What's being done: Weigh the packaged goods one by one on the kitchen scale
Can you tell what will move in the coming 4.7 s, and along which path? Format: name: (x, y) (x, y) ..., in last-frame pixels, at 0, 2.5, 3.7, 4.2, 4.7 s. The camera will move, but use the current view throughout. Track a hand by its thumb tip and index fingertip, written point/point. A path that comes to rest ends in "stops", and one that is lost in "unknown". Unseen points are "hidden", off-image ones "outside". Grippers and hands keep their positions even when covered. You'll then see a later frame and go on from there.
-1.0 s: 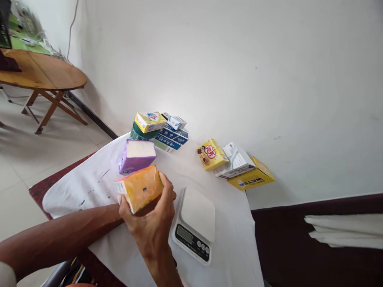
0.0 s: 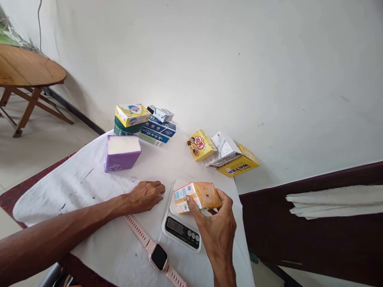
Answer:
orange plastic-wrapped pack: (196, 197) (198, 154) stops
purple tissue pack: (123, 153) (123, 159) (218, 201) (218, 168) (218, 167)
right hand: (190, 196)/(214, 188) (122, 167)/(136, 150) (213, 209)/(223, 197) (215, 171)/(222, 166) (218, 171)/(225, 167)

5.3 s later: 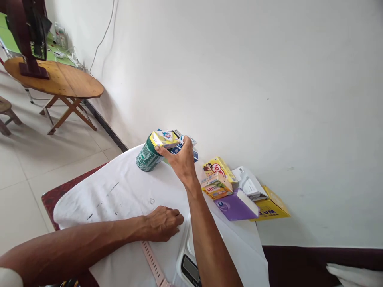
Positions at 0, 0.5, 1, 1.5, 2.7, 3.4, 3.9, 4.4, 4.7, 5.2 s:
yellow soap box: (165, 140) (184, 154) (212, 253) (212, 253) (240, 183) (233, 176) stops
green lidded jar: (149, 155) (149, 155) (149, 155) (149, 155) (149, 155) (149, 155) (154, 150) (206, 188) (237, 244) (238, 251)
right hand: (158, 148)/(180, 133) (172, 158)/(195, 146) (203, 255)/(226, 242) (220, 268)/(249, 250) (230, 181)/(250, 183) (185, 162)/(200, 153) (148, 146)/(171, 139) (201, 187)/(230, 177) (234, 242)/(271, 236) (228, 259)/(265, 251)

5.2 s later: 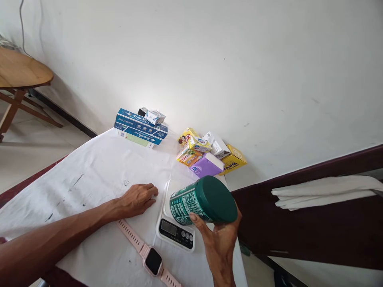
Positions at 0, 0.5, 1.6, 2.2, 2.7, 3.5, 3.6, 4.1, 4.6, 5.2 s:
green lidded jar: (202, 202) (217, 203) (233, 172) stops
white and blue soap box: (155, 117) (155, 117) (155, 117) (155, 117) (156, 114) (188, 206) (186, 208) (183, 210) (217, 149) (226, 157)
left hand: (153, 199)/(155, 199) (154, 197)/(157, 197) (155, 200)/(158, 197) (164, 134)/(163, 123) (163, 120)/(155, 109) (186, 220)/(203, 200) (183, 221)/(202, 203) (180, 219)/(198, 203) (222, 157)/(227, 145) (226, 167)/(232, 153)
right hand: (191, 211)/(222, 195) (202, 207)/(218, 196) (220, 188)/(226, 193) (203, 180)/(195, 182) (207, 181)/(196, 186) (220, 183)/(204, 183) (221, 183)/(204, 183) (225, 185)/(206, 185) (224, 185)/(206, 184) (222, 184)/(203, 183)

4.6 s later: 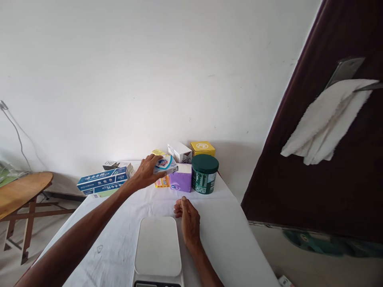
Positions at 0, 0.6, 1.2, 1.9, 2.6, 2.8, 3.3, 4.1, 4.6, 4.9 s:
white and blue soap box: (165, 165) (182, 166) (179, 165) stops
blue toothpaste box: (103, 179) (103, 179) (105, 177) (98, 185) (139, 237) (141, 236) (144, 235) (207, 226) (210, 229) (210, 229)
left hand: (166, 173)/(165, 160) (181, 177)/(179, 161) (106, 186)/(108, 171) (96, 196)/(100, 182) (132, 247)/(141, 231) (133, 248)/(144, 229) (130, 249)/(142, 225) (197, 229)/(207, 217) (134, 210)/(137, 192) (102, 193)/(105, 176)
right hand: (185, 197)/(176, 205) (181, 197)/(175, 205) (177, 197)/(173, 206) (171, 210)/(172, 218) (200, 219)/(192, 221) (186, 247)/(179, 259) outside outside (177, 276)/outside (170, 241)/(178, 267)

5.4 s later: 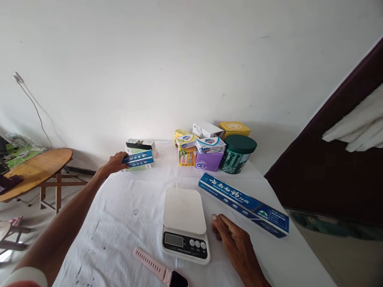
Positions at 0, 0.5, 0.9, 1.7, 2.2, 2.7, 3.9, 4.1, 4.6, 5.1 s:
blue toothpaste box: (135, 159) (179, 202) (189, 211) (229, 199) (259, 197) (251, 197) stops
light green and white toothpaste box: (138, 167) (138, 167) (138, 167) (138, 167) (138, 167) (138, 167) (145, 176) (178, 198) (187, 207) (186, 205)
left hand: (128, 166)/(129, 158) (161, 205)/(166, 192) (169, 218)/(180, 194) (206, 200)/(215, 186) (234, 198)/(246, 183) (159, 167)/(157, 153) (140, 186)/(143, 174) (169, 207)/(176, 189) (177, 209)/(182, 185) (174, 214)/(185, 197)
right hand: (213, 215)/(218, 234) (232, 218)/(232, 239) (249, 220)/(250, 244) (231, 270)/(239, 283) (232, 260)/(241, 272) (223, 226)/(232, 242) (217, 221)/(225, 236) (219, 222)/(227, 237) (221, 221)/(226, 236) (221, 221)/(225, 233)

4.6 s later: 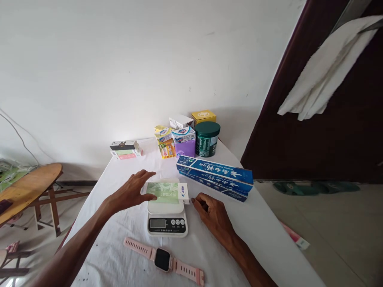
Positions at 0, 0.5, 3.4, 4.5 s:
light green and white toothpaste box: (164, 192) (165, 191) (213, 167) (213, 167)
black and white toothpaste box: (123, 145) (123, 145) (125, 147) (150, 204)
left hand: (155, 196)/(158, 175) (156, 201)/(164, 185) (119, 151)/(123, 146) (119, 182)/(123, 180)
right hand: (193, 198)/(199, 210) (193, 198)/(198, 208) (188, 207)/(182, 203) (176, 202)/(176, 193)

